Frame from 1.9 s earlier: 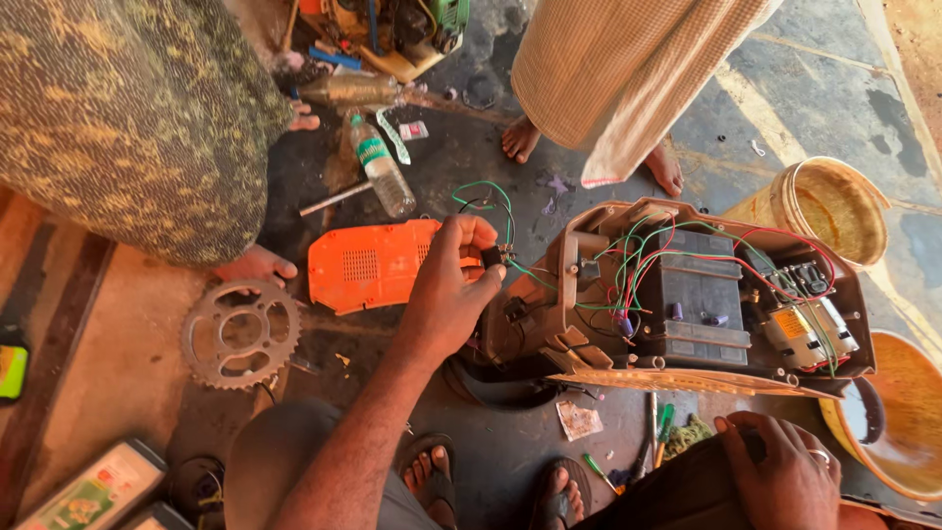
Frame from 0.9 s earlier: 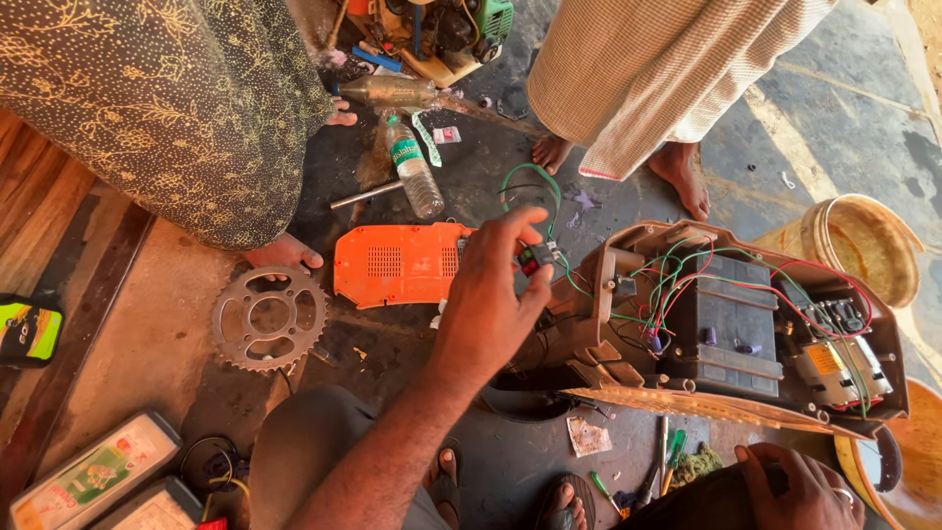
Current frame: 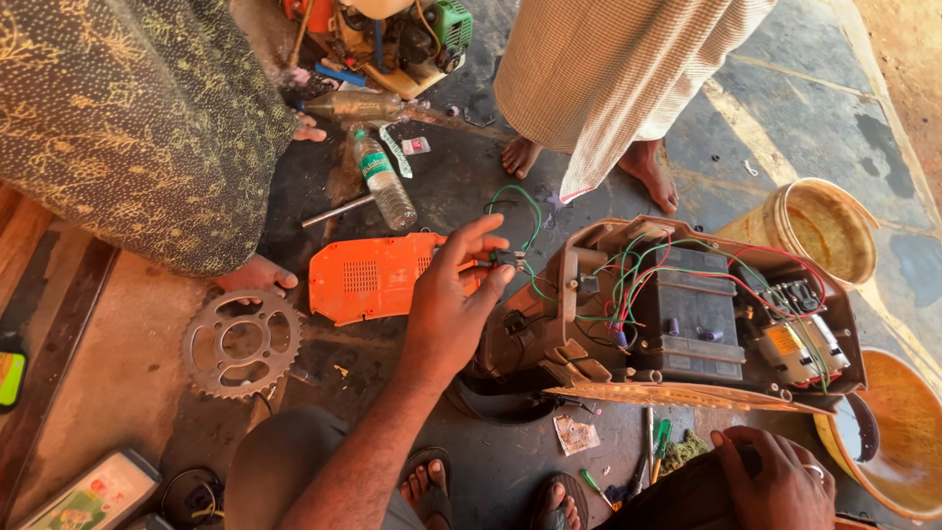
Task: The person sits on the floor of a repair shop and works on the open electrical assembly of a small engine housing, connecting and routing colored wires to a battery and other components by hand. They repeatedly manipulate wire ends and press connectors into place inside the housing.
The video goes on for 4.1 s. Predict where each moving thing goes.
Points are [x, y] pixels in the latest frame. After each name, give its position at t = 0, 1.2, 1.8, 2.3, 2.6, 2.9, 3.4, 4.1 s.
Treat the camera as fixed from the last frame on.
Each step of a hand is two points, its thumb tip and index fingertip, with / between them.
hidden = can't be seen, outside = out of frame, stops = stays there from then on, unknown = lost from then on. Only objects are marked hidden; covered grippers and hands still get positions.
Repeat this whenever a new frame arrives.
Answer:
small black rocker switch: [505, 258] [515, 278] [526, 296] [524, 286] [510, 289] [506, 304] [498, 303] [499, 303]
green switch wire: [521, 191] [518, 230] [537, 240] [533, 232] [513, 235] [518, 251] [527, 257] [516, 249]
black switch wire: [511, 203] [514, 238] [529, 249] [527, 241] [509, 243] [511, 257] [519, 260] [502, 249]
thin dark battery wire: hidden hidden hidden hidden [627, 343] [623, 350] [611, 349] [606, 341]
left hand: [508, 273]/[496, 222] [516, 287]/[515, 253] [529, 307]/[532, 282] [524, 292]/[526, 271] [512, 295]/[510, 276] [500, 305]/[502, 289] [487, 309]/[490, 291] [480, 309]/[483, 285]
right hand: [718, 444]/[735, 438] [725, 447]/[743, 438] [727, 445]/[742, 441] [650, 380]/[671, 355] [640, 360]/[648, 346] [633, 361]/[645, 351] [620, 363]/[630, 346] [614, 351]/[625, 337]

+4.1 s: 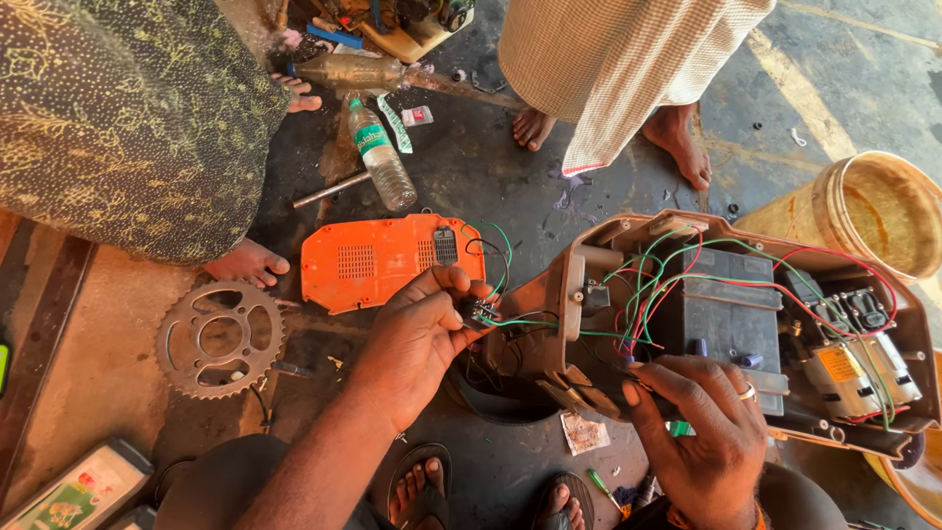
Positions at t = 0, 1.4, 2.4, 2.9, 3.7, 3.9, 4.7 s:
small black rocker switch: [480, 312] [509, 315] [526, 320] [522, 321] [509, 297] [514, 296] [517, 275]
green switch wire: [503, 243] [444, 255] [464, 258] [473, 260] [473, 220] [479, 223] [555, 125]
black switch wire: [486, 243] hidden hidden hidden hidden hidden [500, 186]
thin dark battery wire: [618, 370] [654, 361] [704, 344] [662, 362] hidden hidden hidden
left hand: [455, 320]/[461, 289] [473, 263]/[486, 279] [498, 266]/[510, 264] [501, 274]/[517, 262] [510, 241]/[523, 226] [514, 254]/[522, 243] [536, 224]/[539, 205]
right hand: [629, 383]/[644, 367] [672, 377]/[688, 356] [726, 361]/[737, 344] [678, 381]/[699, 353] [514, 245]/[515, 201] [502, 244]/[488, 214] [582, 195]/[572, 188]

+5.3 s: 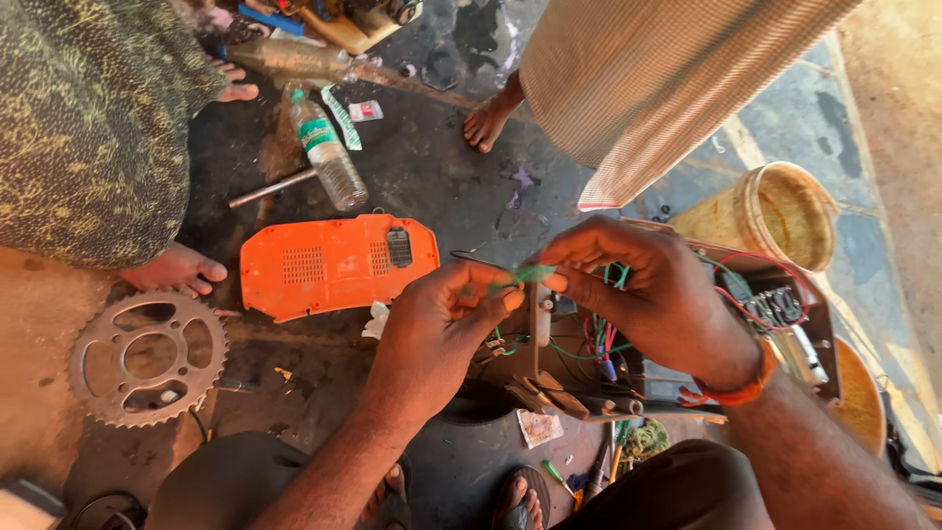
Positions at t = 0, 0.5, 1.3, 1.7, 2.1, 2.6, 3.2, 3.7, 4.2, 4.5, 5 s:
small black rocker switch: [493, 346] [458, 321] [486, 334] [491, 337] [491, 334] [477, 314] [482, 290] [480, 292] [470, 291] [463, 291] [451, 290]
green switch wire: [527, 274] [408, 223] [453, 244] [458, 247] [465, 252] [453, 232] [454, 213] hidden hidden hidden hidden
black switch wire: [474, 258] hidden hidden hidden hidden hidden [539, 215] [536, 237] [520, 205] [518, 241] [515, 191]
left hand: [509, 299]/[510, 289] [450, 255]/[453, 253] [491, 269]/[490, 270] [493, 271]/[492, 273] [498, 276]/[495, 280] [483, 258]/[484, 261] [471, 240]/[475, 237] [476, 246]/[452, 286] [515, 256]/[518, 241] [508, 268]/[514, 247] [473, 227]/[485, 214]
right hand: [553, 280]/[545, 260] [649, 317]/[656, 293] [658, 338]/[655, 304] [669, 319]/[674, 294] [660, 354]/[664, 326] [658, 349]/[666, 315] [564, 244]/[557, 228] [550, 262]/[550, 254] [524, 263]/[523, 249] [520, 242]/[525, 232] [538, 232]/[548, 173]

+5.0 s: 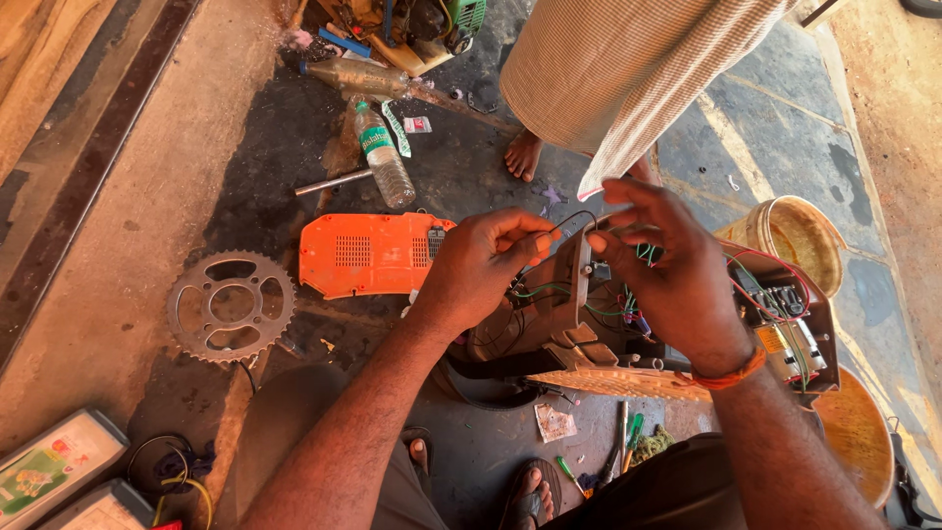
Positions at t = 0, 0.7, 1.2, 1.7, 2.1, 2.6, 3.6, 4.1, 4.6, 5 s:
black switch wire: [577, 215] [580, 221] [587, 228] [598, 227] [573, 248] [597, 234] hidden hidden [579, 288] [592, 288]
left hand: [542, 239]/[549, 231] [539, 233]/[540, 232] [565, 240]/[568, 232] [568, 237]/[571, 235] [542, 241]/[556, 237] [576, 247]/[577, 240] [548, 261]/[542, 261] [553, 294]/[555, 287] [558, 294]/[563, 296] [563, 285]/[550, 281]
right hand: [597, 246]/[608, 202] [630, 246]/[623, 231] [625, 277]/[630, 235] [685, 312]/[683, 279] [618, 289]/[627, 250] [614, 249]/[615, 233] [604, 433]/[596, 424] [640, 370]/[638, 358] [602, 312]/[609, 293] [622, 295]/[626, 284]

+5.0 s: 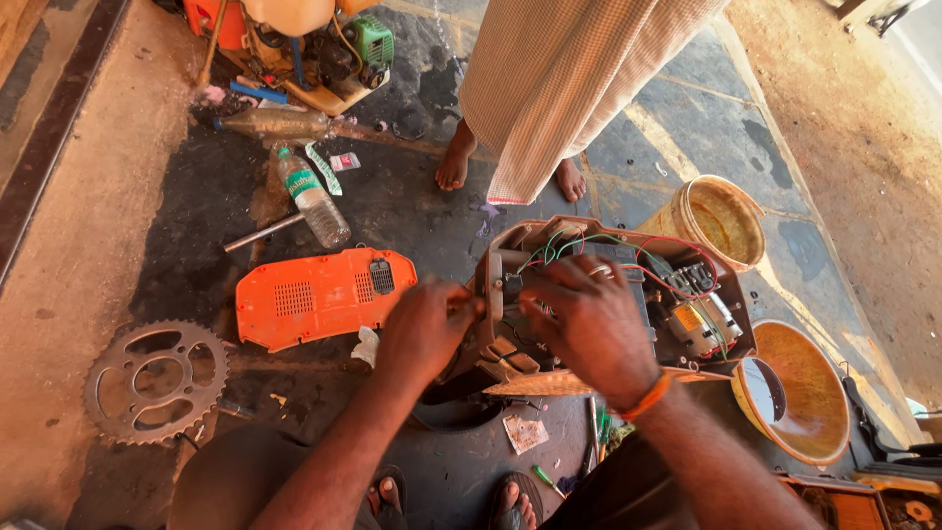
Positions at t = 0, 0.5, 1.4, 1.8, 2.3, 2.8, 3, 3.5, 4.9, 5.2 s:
black switch wire: [505, 303] [552, 339] [559, 339] [561, 337] [565, 324] [565, 320] [571, 323] [576, 318] [582, 330] [583, 339]
thin dark battery wire: hidden [561, 342] [567, 342] [569, 336] [572, 323] [572, 320] [578, 322] [581, 318] [587, 330] [587, 341]
left hand: [482, 303]/[472, 301] [543, 360]/[545, 327] [556, 351]/[552, 333] [556, 345]/[555, 328] [561, 331]/[560, 316] [555, 324]/[561, 313] [562, 326]/[566, 315] [570, 325]/[569, 309] [579, 347]/[576, 324] [565, 343]/[575, 328]
right hand: [526, 307]/[528, 296] [570, 354]/[570, 336] [569, 354]/[580, 343] [568, 351]/[576, 337] [575, 335]/[578, 312] [572, 336]/[579, 318] [575, 338]/[588, 311] [589, 335]/[593, 320] [593, 341]/[599, 325] [599, 344]/[592, 349]

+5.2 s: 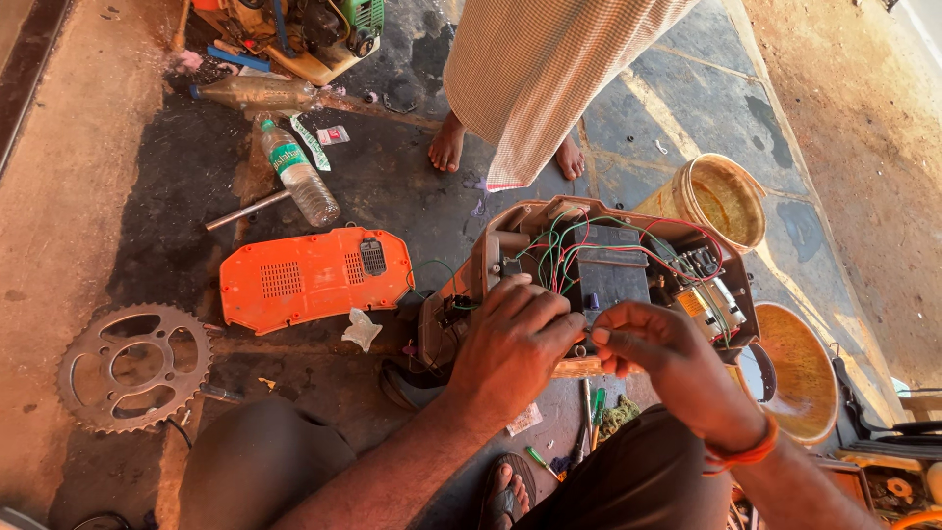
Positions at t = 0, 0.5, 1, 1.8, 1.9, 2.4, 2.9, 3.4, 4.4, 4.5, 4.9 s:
black switch wire: [586, 331] [589, 326] [583, 323] [583, 310] [586, 312] [592, 315] [590, 315] [587, 315] [592, 326] stops
thin dark battery wire: [590, 333] [595, 326] [587, 324] [587, 312] [590, 313] [597, 316] [593, 316] [590, 316] [594, 327] stops
left hand: [568, 336]/[579, 320] [575, 337]/[577, 315] [576, 335]/[573, 314] [567, 324]/[578, 294] [568, 325]/[579, 295] [582, 328]/[582, 308] [581, 325]/[573, 313] [581, 326]/[574, 314] [570, 333]/[574, 318] stops
right hand: [602, 336]/[594, 341] [608, 343]/[613, 315] [601, 339]/[597, 319] [590, 325]/[597, 312] [591, 327]/[601, 315] [600, 324]/[607, 319] [605, 330]/[608, 308] [630, 341]/[599, 307] [598, 343]/[593, 328] [608, 332]/[591, 333] [608, 349]/[612, 318]

